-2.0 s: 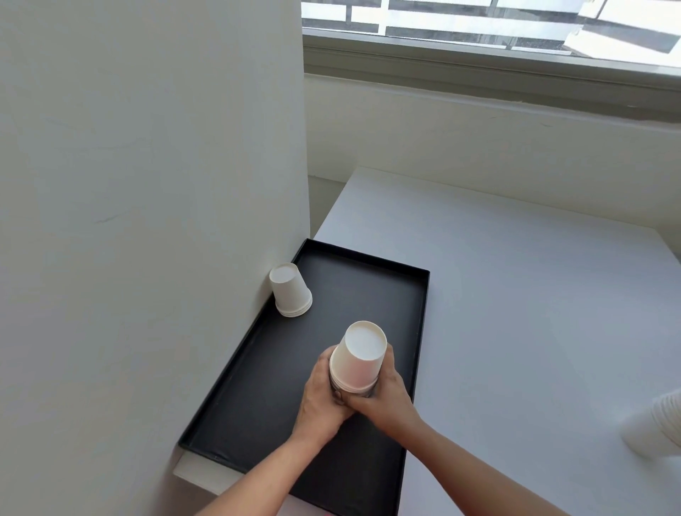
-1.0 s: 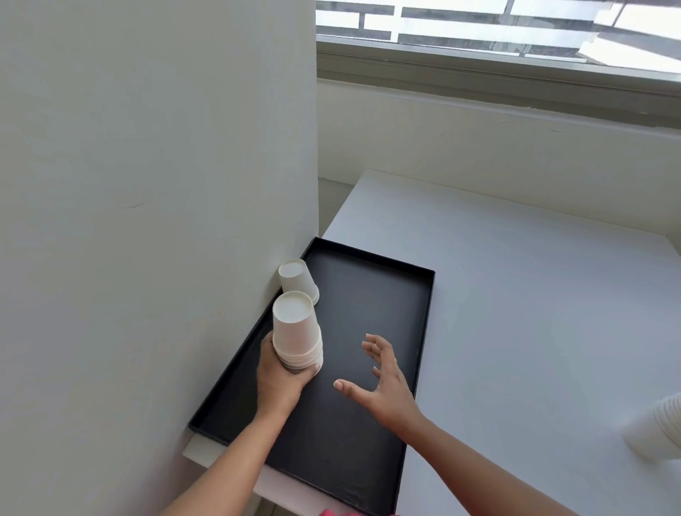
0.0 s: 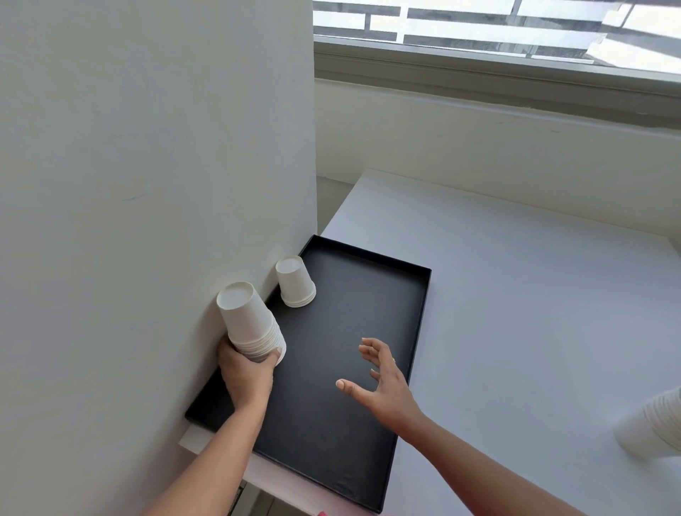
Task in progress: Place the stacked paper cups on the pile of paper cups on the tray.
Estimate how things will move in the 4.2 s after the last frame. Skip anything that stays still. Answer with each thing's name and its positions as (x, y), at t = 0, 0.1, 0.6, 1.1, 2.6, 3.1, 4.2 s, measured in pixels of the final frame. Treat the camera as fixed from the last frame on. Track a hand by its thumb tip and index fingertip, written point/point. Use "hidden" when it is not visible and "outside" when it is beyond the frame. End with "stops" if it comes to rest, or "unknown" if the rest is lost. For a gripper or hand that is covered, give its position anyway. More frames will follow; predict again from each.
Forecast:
medium stack of white paper cups: (652, 426) (652, 426) (652, 426) (652, 426) (649, 405) (522, 359) (382, 325)
left hand: (280, 351)/(238, 336) (278, 352)/(236, 338) (288, 358)/(263, 359) (365, 368)/(351, 363) (466, 380)/(460, 375) (483, 355)/(475, 364) (368, 322)/(376, 319)
right hand: (335, 383)/(358, 341) (338, 383)/(360, 342) (355, 385)/(373, 347) (428, 398)/(434, 375) (621, 397)/outside (516, 377)/(555, 351) (424, 331)/(402, 344)

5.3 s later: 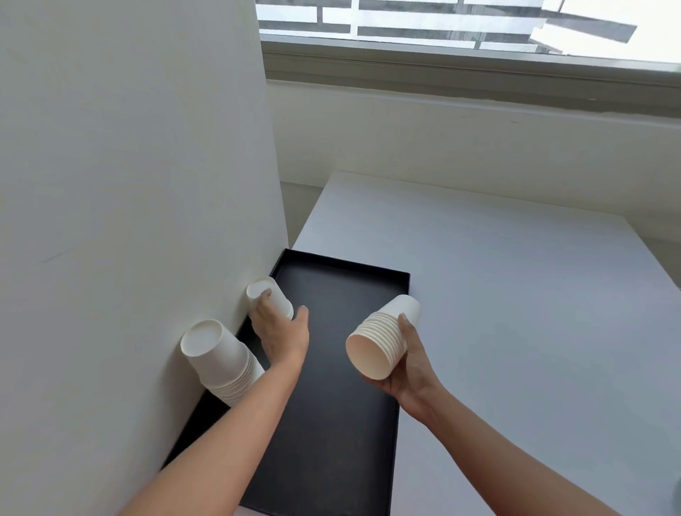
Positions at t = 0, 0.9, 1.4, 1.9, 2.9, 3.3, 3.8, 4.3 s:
short stack of white paper cups: (270, 297) (279, 290) (292, 296) (339, 330) (349, 350) (347, 365) stops
medium stack of white paper cups: (383, 337) (385, 337) (388, 338) (403, 327) (387, 311) (361, 317) (349, 332) (347, 331)
left hand: (300, 306)/(266, 289) (283, 289)/(278, 293) (300, 290)/(288, 297) (350, 321)/(325, 324) (380, 359)/(346, 307) (366, 359)/(338, 317) (355, 372)/(334, 332) (354, 373)/(333, 332)
right hand: (399, 316)/(373, 327) (401, 318)/(377, 328) (404, 317)/(378, 328) (418, 309)/(395, 316) (373, 308)/(392, 302) (344, 331)/(371, 302) (338, 337)/(361, 301) (348, 320)/(353, 294)

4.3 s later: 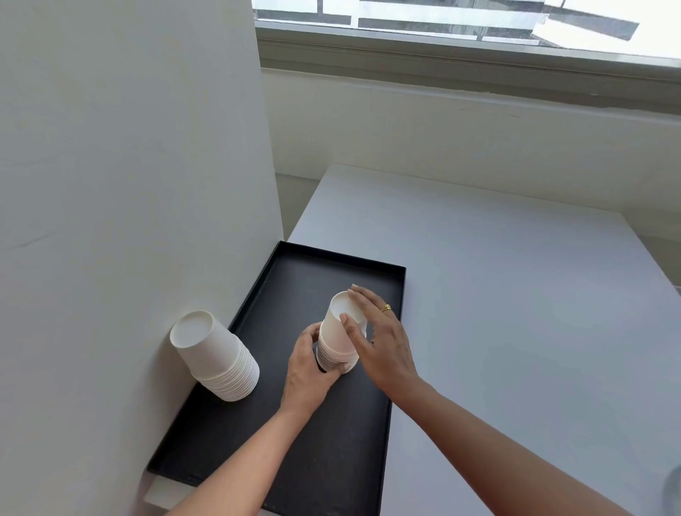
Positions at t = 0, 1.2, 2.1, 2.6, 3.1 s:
short stack of white paper cups: (337, 363) (329, 352) (276, 314) (271, 314) (269, 320)
medium stack of white paper cups: (340, 326) (330, 317) (262, 286) (252, 285) (253, 290)
left hand: (347, 367)/(327, 326) (347, 351)/(316, 316) (294, 311)/(256, 304) (285, 310)/(243, 310) (294, 322)/(243, 325)
right hand: (342, 314)/(347, 288) (355, 317)/(370, 289) (366, 353)/(384, 326) (367, 352)/(384, 327) (364, 358)/(381, 329)

